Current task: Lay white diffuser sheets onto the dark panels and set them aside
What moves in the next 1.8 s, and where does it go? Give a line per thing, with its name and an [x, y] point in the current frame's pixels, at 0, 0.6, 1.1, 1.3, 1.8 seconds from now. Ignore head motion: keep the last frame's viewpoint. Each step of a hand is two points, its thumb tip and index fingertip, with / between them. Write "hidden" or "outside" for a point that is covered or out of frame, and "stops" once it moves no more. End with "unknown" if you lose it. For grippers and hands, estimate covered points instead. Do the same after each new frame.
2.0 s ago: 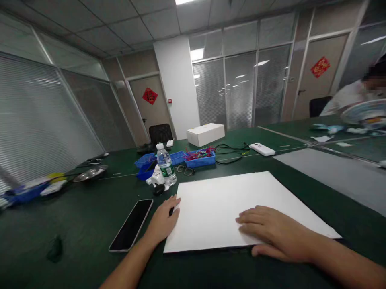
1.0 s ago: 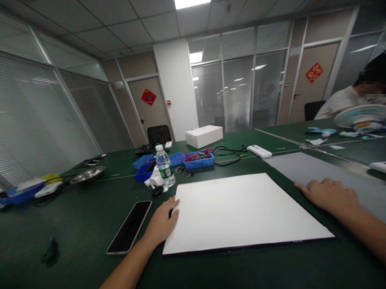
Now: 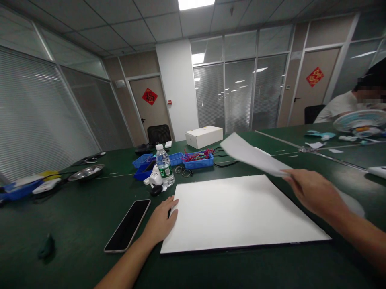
translucent diffuser sheet: [283, 169] [232, 208] stops
right hand: [287, 181]/[284, 176] [255, 251]/[235, 220] [255, 252]/[235, 226] [256, 257]/[234, 226] [254, 257]/[233, 226]

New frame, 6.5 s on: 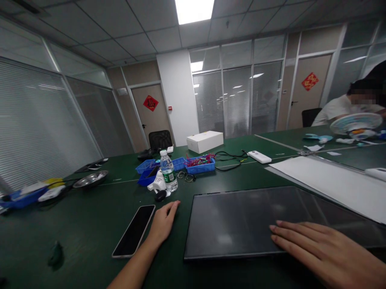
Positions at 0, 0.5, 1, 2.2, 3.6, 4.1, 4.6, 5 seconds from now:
dark display panel: [265, 221] [243, 214] [243, 215] [243, 215] [243, 215] hidden hidden hidden
translucent diffuser sheet: [335, 182] [335, 182] [327, 181] [251, 205] [230, 218] [230, 218] [230, 218] hidden
translucent diffuser sheet: hidden hidden hidden hidden [321, 180] [266, 207] [252, 209] [241, 211]
left hand: [177, 203]/[181, 202] [185, 214]/[186, 205] [188, 213]/[188, 204] [188, 211]/[187, 204] [190, 217]/[187, 204] [190, 216]/[187, 204] [188, 214]/[188, 203] [189, 211]/[187, 201]
right hand: [294, 263]/[269, 245] [291, 182]/[297, 175] [307, 186]/[305, 184] [248, 237]/[242, 235] [309, 183]/[314, 189] [255, 210]/[250, 208] unknown

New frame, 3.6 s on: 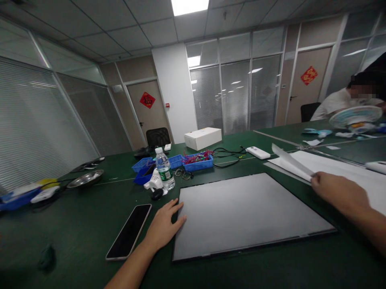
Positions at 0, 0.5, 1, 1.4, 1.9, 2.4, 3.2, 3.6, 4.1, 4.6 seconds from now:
opaque white sheet: [344, 173] [344, 173] [344, 173] [344, 173] [344, 173] [340, 176] [240, 203] [241, 206] [240, 212] [239, 212]
translucent diffuser sheet: [323, 175] [265, 204] [251, 207] [239, 210] [239, 213] [239, 213] hidden hidden hidden hidden
right hand: [311, 179]/[315, 184] [254, 209]/[249, 206] unknown

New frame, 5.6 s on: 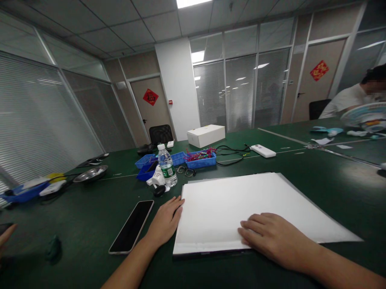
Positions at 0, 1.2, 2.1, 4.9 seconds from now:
right hand: [247, 239]/[239, 232] [254, 259]/[232, 231] [265, 268]/[243, 253] unknown

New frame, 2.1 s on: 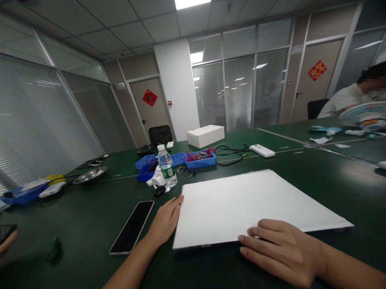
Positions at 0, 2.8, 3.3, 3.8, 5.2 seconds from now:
dark display panel: hidden hidden hidden [279, 229] [233, 210]
translucent diffuser sheet: hidden hidden hidden [349, 176] [265, 173]
left hand: [180, 207]/[185, 197] [184, 209]/[182, 197] [181, 210]/[181, 199] [177, 202]/[181, 197] [192, 218]/[183, 199]

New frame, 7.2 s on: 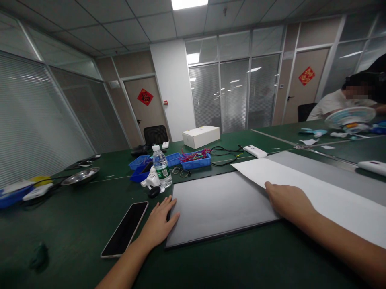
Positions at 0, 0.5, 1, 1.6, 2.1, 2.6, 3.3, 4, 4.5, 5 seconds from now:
opaque white sheet: [314, 193] [224, 200] [228, 201] [225, 202] stops
translucent diffuser sheet: [332, 173] [332, 173] [332, 173] [332, 173] [332, 173] [332, 173] [332, 173] [332, 173] [324, 185] [320, 185]
translucent diffuser sheet: hidden [325, 179] [325, 179] [325, 179] [328, 180] [311, 189] [230, 203] [226, 205] stops
left hand: [179, 212]/[177, 199] [173, 208]/[175, 198] [180, 214]/[176, 198] [175, 214]/[175, 199] [177, 214]/[175, 200] [178, 214]/[176, 199] [173, 208]/[175, 199] [172, 212]/[178, 198] [175, 211]/[178, 199] [176, 212]/[178, 199]
right hand: [277, 194]/[272, 194] [244, 223]/[235, 219] [246, 222]/[238, 217] [270, 184]/[271, 183] [295, 181]/[303, 181] [280, 193]/[279, 193] [241, 229]/[228, 220] [288, 179]/[294, 172] [285, 185]/[294, 189] [283, 185]/[290, 190]

